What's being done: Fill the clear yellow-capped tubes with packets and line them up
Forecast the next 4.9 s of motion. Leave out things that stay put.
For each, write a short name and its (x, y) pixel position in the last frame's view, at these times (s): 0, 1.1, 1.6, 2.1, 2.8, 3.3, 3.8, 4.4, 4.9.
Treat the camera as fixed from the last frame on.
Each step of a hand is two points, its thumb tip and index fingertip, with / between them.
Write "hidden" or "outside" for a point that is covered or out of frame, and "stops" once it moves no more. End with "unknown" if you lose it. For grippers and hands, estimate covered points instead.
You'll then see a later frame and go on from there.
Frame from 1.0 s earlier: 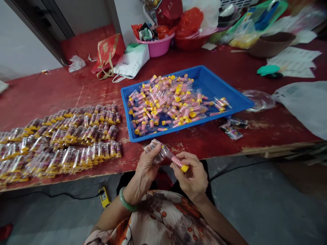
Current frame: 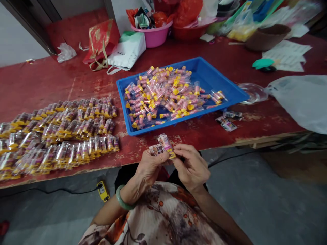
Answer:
clear yellow-capped tube: (167, 146) (81, 163) outside hidden hidden hidden hidden hidden hidden
clear yellow-capped tube: hidden hidden hidden hidden (169, 130) (175, 162) (203, 156) (217, 159) (203, 155)
small bunch of printed packets: (156, 149) (71, 177) hidden hidden (131, 151) hidden hidden (188, 141) (182, 143)
left hand: (171, 154)/(168, 148) (81, 167)/(87, 164) outside (12, 183)/(7, 174) (130, 147)/(130, 145) unknown

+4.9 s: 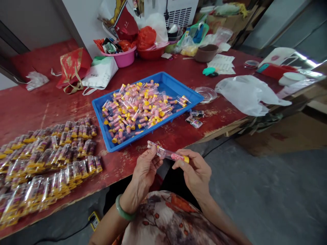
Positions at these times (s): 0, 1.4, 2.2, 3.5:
clear yellow-capped tube: (174, 157) (174, 161) (163, 161) (160, 165)
small bunch of printed packets: (156, 150) (157, 153) (161, 157) (159, 162)
left hand: (157, 145)/(156, 150) (160, 153)/(160, 155) (166, 168)/(169, 165) (163, 176)/(168, 174)
right hand: (179, 162)/(181, 155) (176, 167)/(179, 162) (165, 169)/(171, 158) (171, 175)/(166, 169)

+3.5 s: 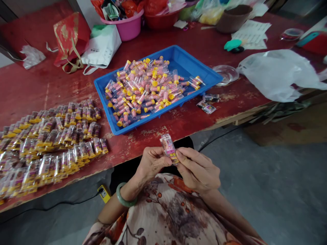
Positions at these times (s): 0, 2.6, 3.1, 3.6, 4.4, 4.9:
clear plastic bowl: (224, 75) (224, 75) (237, 81) (260, 95) hidden hidden
right hand: (180, 160)/(178, 154) (235, 67)/(232, 71) (254, 75)/(249, 79) (279, 99)/(281, 101) unknown

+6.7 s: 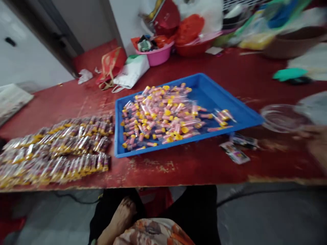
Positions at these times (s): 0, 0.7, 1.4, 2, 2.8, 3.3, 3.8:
stack of printed packets: (237, 156) (237, 156) (237, 156) (237, 154) (210, 175) (204, 193) (204, 203)
left hand: (132, 211)/(135, 214) (129, 220)/(131, 220) (151, 153)/(150, 144) (151, 149)/(150, 146) (210, 172)/(207, 159) (204, 189)/(211, 175) (204, 205)/(212, 183)

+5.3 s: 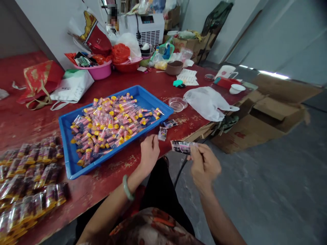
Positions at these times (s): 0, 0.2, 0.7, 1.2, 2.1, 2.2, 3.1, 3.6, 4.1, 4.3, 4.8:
clear yellow-capped tube: hidden hidden hidden hidden (133, 171) (132, 172) (131, 188) (128, 188) (122, 183) (116, 184) (113, 185)
stack of printed packets: hidden (158, 167) (130, 174) (108, 184) (113, 181) (112, 181) (103, 185) (98, 187) (98, 188) (94, 189) (94, 193)
left hand: (160, 137)/(164, 142) (146, 149)/(170, 163) (132, 171)/(143, 168) (119, 177)/(124, 177) (124, 175)/(126, 172) (124, 175)/(126, 173) (114, 175)/(116, 175) (111, 176)/(114, 176) (113, 181)/(117, 180) (109, 182)/(115, 180) (112, 192)/(116, 186)

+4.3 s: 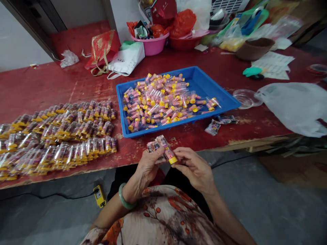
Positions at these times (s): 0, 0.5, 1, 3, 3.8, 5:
clear yellow-capped tube: hidden hidden hidden hidden (162, 160) (178, 159)
stack of printed packets: (155, 147) (157, 150) (156, 150) hidden (143, 146) (147, 147)
left hand: (167, 148)/(165, 148) (173, 156)/(168, 153) (170, 154)/(168, 153) unknown
right hand: (174, 164)/(174, 154) (178, 161)/(174, 159) (175, 160)/(172, 159) (164, 125)/(160, 125) (155, 153)/(156, 155) (180, 162)/(178, 156)

